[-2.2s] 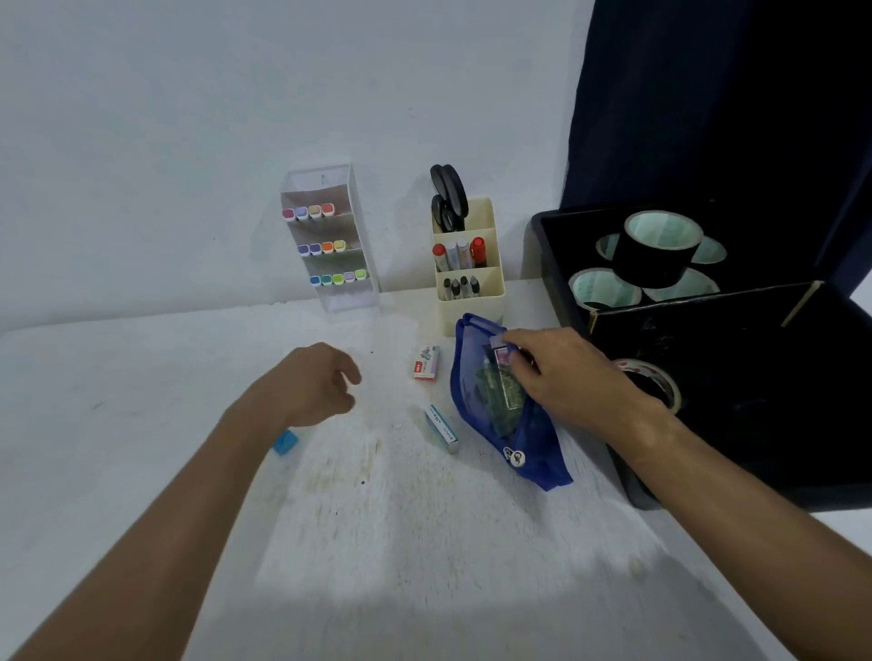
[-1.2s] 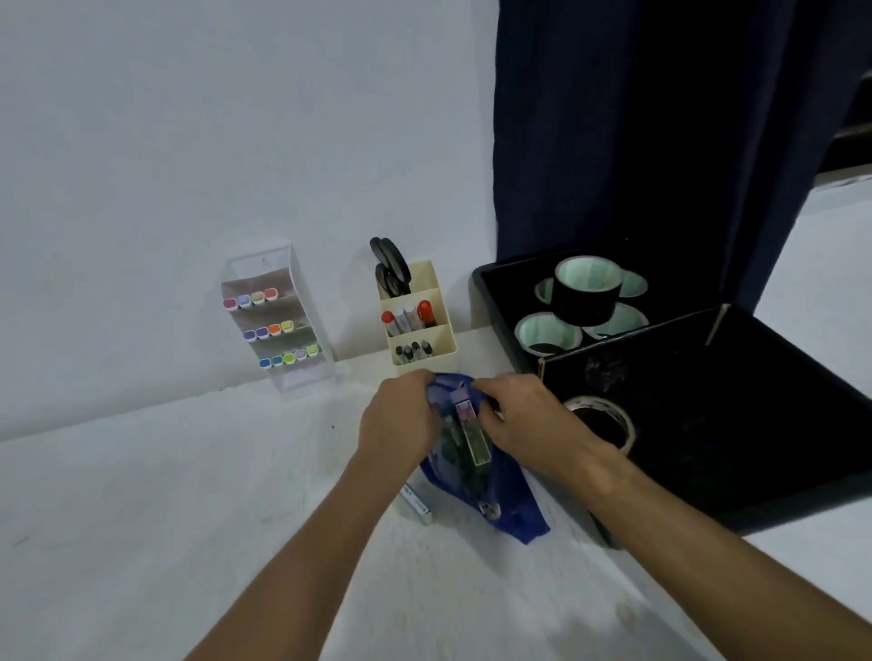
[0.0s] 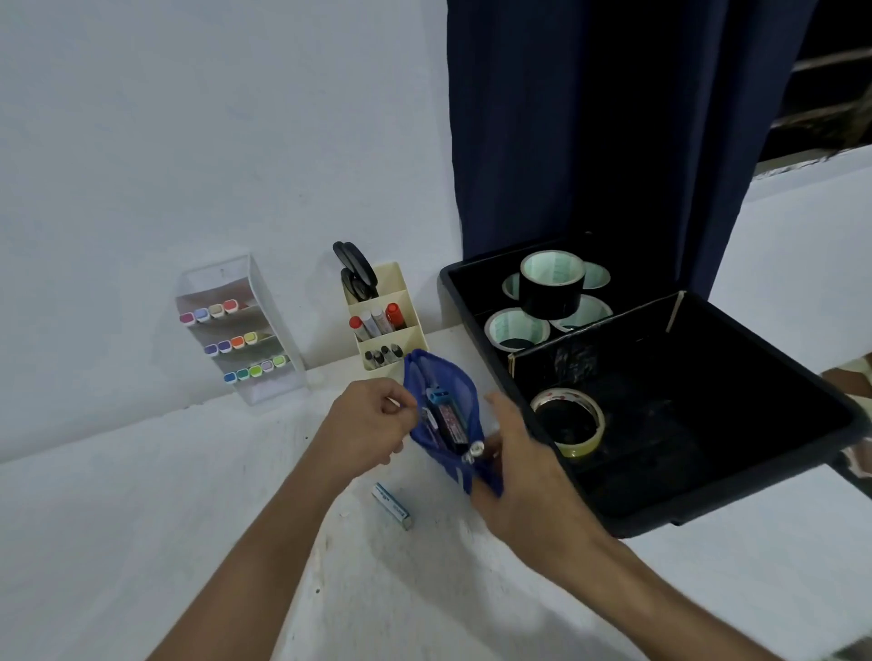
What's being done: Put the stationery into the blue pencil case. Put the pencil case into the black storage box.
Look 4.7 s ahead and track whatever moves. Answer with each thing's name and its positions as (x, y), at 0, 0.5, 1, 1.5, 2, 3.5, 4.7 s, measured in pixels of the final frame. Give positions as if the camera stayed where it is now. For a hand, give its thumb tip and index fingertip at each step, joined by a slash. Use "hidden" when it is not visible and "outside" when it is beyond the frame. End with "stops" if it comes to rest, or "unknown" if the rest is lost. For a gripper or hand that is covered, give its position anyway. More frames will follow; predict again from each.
blue pencil case: (450, 420) (463, 409) (516, 335) (640, 336) (674, 387) (655, 417) (660, 409)
left hand: (417, 409)/(419, 408) (472, 376)/(465, 393) (367, 318)/(386, 333) (603, 366)/(615, 364) (629, 407)/(620, 382) (611, 457)/(600, 431) (403, 507)/(379, 459)
right hand: (463, 476)/(474, 389) (473, 417)/(465, 397) (623, 270)/(616, 261) (720, 256)/(706, 278) (679, 337)/(678, 328) (636, 431)/(652, 374) (358, 458)/(349, 413)

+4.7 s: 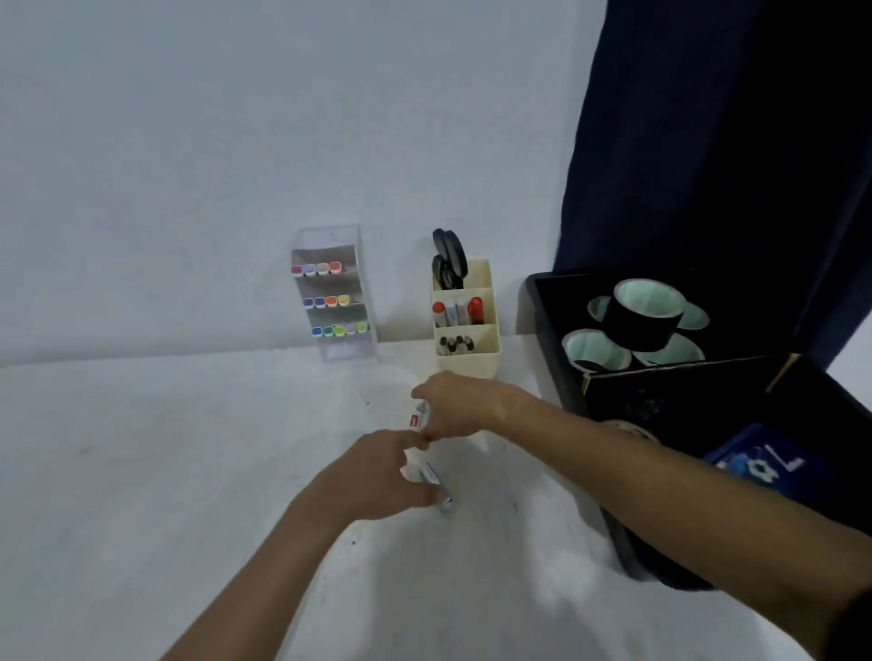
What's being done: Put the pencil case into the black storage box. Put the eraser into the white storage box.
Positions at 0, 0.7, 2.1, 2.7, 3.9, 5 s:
white and red eraser: (418, 416) (431, 426) (402, 430) (357, 363) hidden hidden
teal and blue eraser: (432, 480) (381, 476) (349, 447) (337, 367) hidden hidden
left hand: (448, 493)/(432, 443) (389, 507)/(374, 442) (356, 468)/(352, 427) (342, 376)/(342, 351) (348, 373)/(345, 340) (369, 296)/(314, 290)
right hand: (413, 436)/(412, 392) (436, 448)/(417, 394) (397, 449)/(389, 403) (354, 377)/(351, 349) (355, 376)/(361, 365) (492, 325)/(474, 319)

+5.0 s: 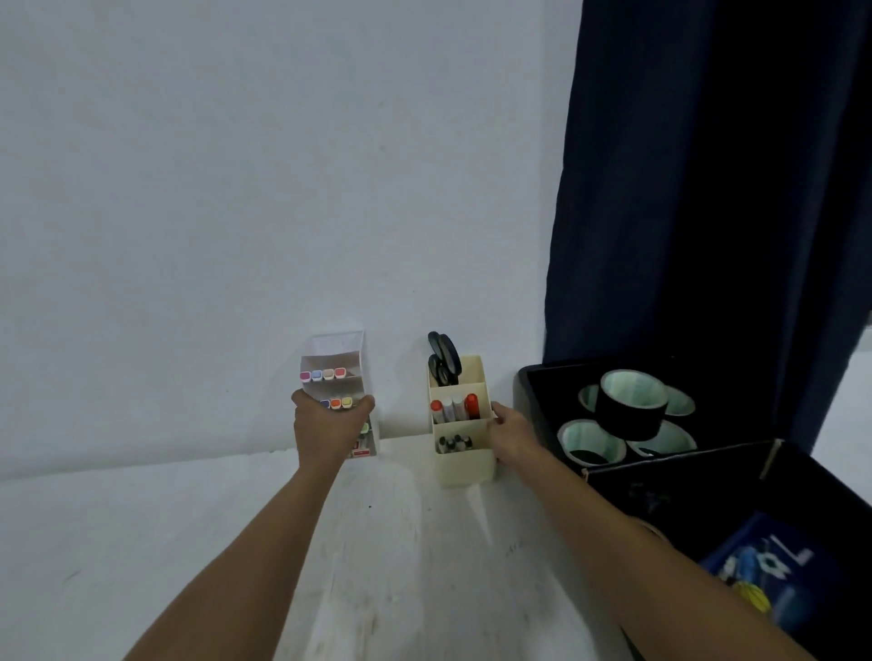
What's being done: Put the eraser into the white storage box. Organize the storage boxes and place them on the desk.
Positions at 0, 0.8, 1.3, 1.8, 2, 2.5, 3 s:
translucent white marker organizer: (338, 393) (363, 388) (366, 400) stops
cream desk organizer: (461, 418) (428, 421) (434, 431) stops
black storage box: (702, 491) (702, 491) (651, 497) (613, 495) (586, 490) (567, 490) (574, 493)
left hand: (372, 396)/(321, 391) (393, 398)/(346, 385) (642, 544)/(583, 488) (589, 564)/(574, 521) (552, 562)/(540, 516) (522, 570)/(510, 525) (520, 568)/(510, 521)
right hand: (491, 419)/(473, 414) (459, 427)/(462, 405) (750, 477)/(738, 443) (810, 535)/(817, 483) (764, 540)/(775, 499) (728, 549)/(746, 499) (718, 551)/(745, 499)

